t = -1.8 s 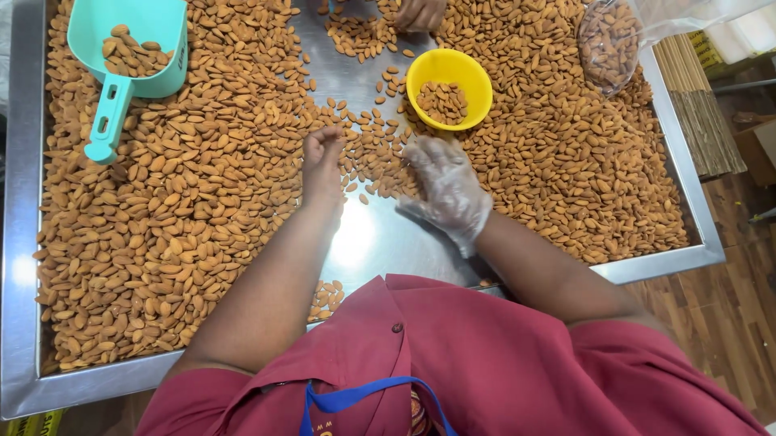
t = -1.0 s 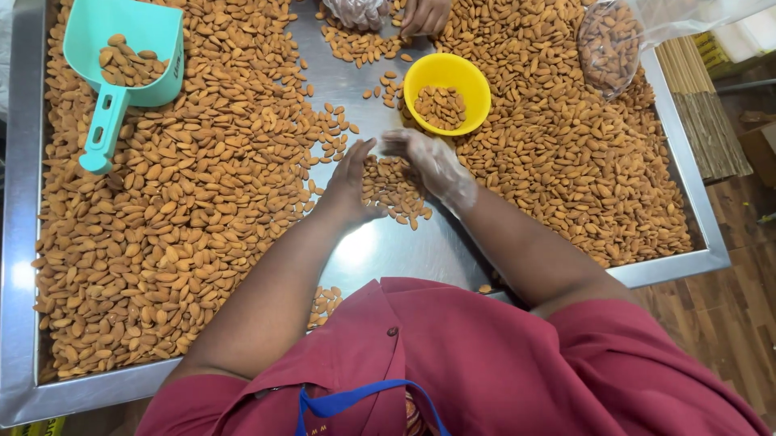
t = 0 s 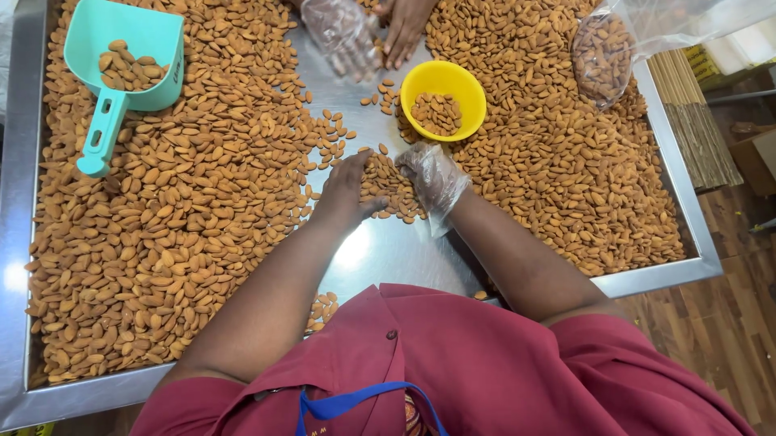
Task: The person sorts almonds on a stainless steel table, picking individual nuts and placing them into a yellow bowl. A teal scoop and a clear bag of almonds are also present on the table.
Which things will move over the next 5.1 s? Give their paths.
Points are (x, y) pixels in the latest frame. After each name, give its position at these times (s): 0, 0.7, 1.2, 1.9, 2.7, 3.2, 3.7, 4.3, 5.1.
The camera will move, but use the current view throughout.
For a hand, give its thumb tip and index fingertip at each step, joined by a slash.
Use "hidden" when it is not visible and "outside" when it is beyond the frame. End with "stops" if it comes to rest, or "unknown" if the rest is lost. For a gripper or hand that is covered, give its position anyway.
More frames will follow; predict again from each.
handful of almonds: (388, 187) (381, 187) (368, 154) (365, 170) (365, 170) (365, 170) (365, 170) (364, 172) (373, 181)
left hand: (386, 200)/(371, 152) (360, 222)/(348, 167) (371, 187)/(364, 137) (339, 165)/(335, 146) (338, 169)/(335, 148) (339, 167)/(336, 147) (338, 169)/(334, 148) (373, 221)/(353, 158) (380, 204)/(368, 154)
right hand: (403, 169)/(400, 161) (397, 236)/(401, 154) (383, 163)/(376, 116) (379, 210)/(374, 209) (395, 171)/(391, 170) (379, 188)/(383, 184) (397, 158)/(400, 164) (364, 200)/(376, 141) (368, 222)/(363, 161)

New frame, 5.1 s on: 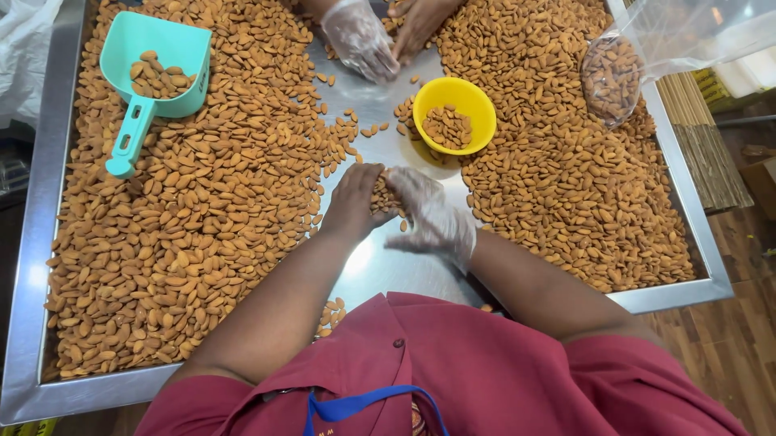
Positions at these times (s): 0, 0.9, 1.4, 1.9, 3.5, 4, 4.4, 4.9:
handful of almonds: (384, 194) (396, 183) (393, 206) (389, 198) (383, 182) (387, 195) (391, 191) (388, 204)
left hand: (390, 216)/(380, 167) (384, 179)/(390, 153) (327, 161)/(357, 143) (307, 152)/(320, 144) (359, 166)/(350, 154) (380, 171)/(376, 159) (367, 167)/(394, 144) (371, 198)/(363, 180)
right hand: (379, 233)/(375, 174) (421, 156)/(394, 147) (454, 133)/(437, 116) (351, 251)/(349, 263) (373, 226)/(387, 184) (358, 196)/(369, 157) (436, 168)/(423, 155) (395, 263)/(387, 255)

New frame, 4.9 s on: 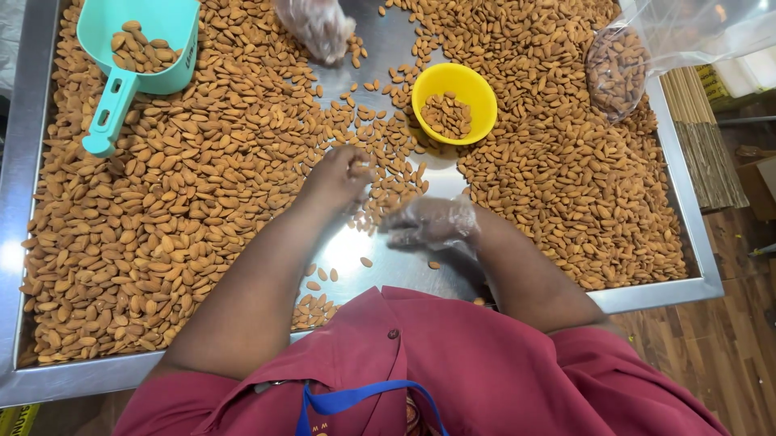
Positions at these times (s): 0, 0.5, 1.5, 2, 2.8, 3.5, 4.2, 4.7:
handful of almonds: (388, 188) (382, 188) (398, 192) (385, 170) (387, 182) (375, 185) (375, 184) (383, 187)
left hand: (370, 181)/(362, 162) (377, 223)/(362, 172) (381, 197)/(387, 195) (376, 234)/(380, 231) (368, 195)/(379, 183) (358, 220)/(350, 157) (372, 207)/(340, 149) (369, 220)/(362, 165)
right hand: (393, 248)/(385, 240) (386, 233)/(392, 166) (423, 163)/(413, 165) (396, 238)/(394, 235) (404, 175)/(399, 173) (373, 220)/(381, 158) (352, 145)/(358, 153) (381, 214)/(390, 163)

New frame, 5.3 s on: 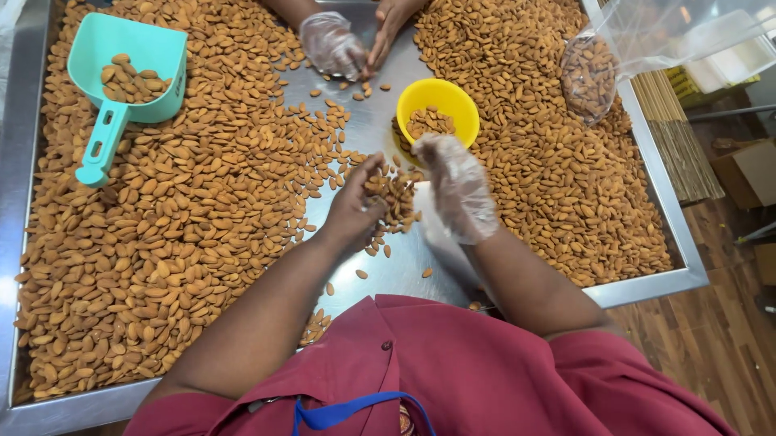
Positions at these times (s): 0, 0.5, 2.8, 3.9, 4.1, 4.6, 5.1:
handful of almonds: (390, 196) (397, 193) (270, 198) hidden hidden hidden hidden
left hand: (384, 206)/(382, 156) (340, 176)/(332, 148) (330, 159)/(314, 140) (344, 172)/(347, 165) (362, 202)/(359, 172) (361, 252)/(345, 196) (375, 221)/(371, 184)
right hand: (415, 144)/(411, 149) (367, 262)/(381, 264) (359, 188)/(304, 220) (391, 163)/(385, 151) (409, 176)/(400, 171) (396, 250)/(379, 182) (386, 216)/(372, 184)

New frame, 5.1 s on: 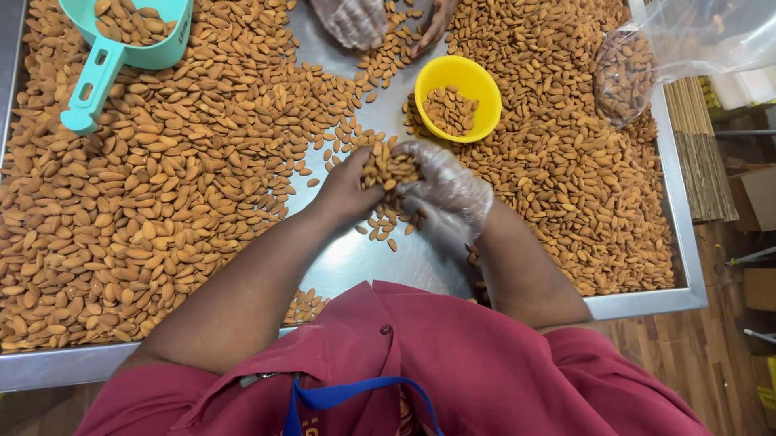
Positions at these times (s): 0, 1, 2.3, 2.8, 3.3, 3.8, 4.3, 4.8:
handful of almonds: (388, 170) (371, 172) (389, 197) (376, 185) (382, 189) (380, 186) (383, 170) (379, 170)
left hand: (383, 194)/(383, 155) (339, 137)/(349, 117) (348, 204)/(349, 156) (370, 204)/(364, 159) (358, 158)/(365, 114) (349, 222)/(362, 219) (376, 250)/(378, 248) (310, 175)/(311, 161)
right hand: (395, 190)/(385, 154) (375, 185)/(377, 188) (415, 171)/(407, 143) (371, 213)/(358, 170) (435, 143)/(418, 124) (411, 195)/(404, 201) (391, 242)/(389, 246) (423, 203)/(427, 169)

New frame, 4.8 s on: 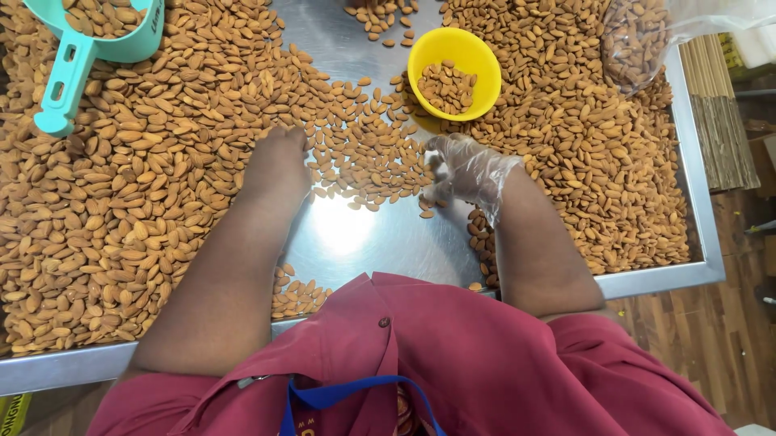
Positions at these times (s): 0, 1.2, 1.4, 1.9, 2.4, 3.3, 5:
handful of almonds: (371, 160) (367, 149) (358, 157) (358, 157) (353, 163) (366, 169) (375, 161)
left hand: (301, 167)/(301, 153) (327, 141)/(326, 93) (319, 133)/(320, 103) (313, 154)/(315, 147) (325, 159)/(326, 150) (364, 179)/(347, 116) (335, 121)/(341, 92)
right hand: (418, 193)/(421, 157) (418, 118)/(415, 99) (406, 127)/(395, 112) (393, 140)/(380, 124) (371, 144)/(359, 137) (365, 100)/(349, 105) (339, 204)/(342, 227)

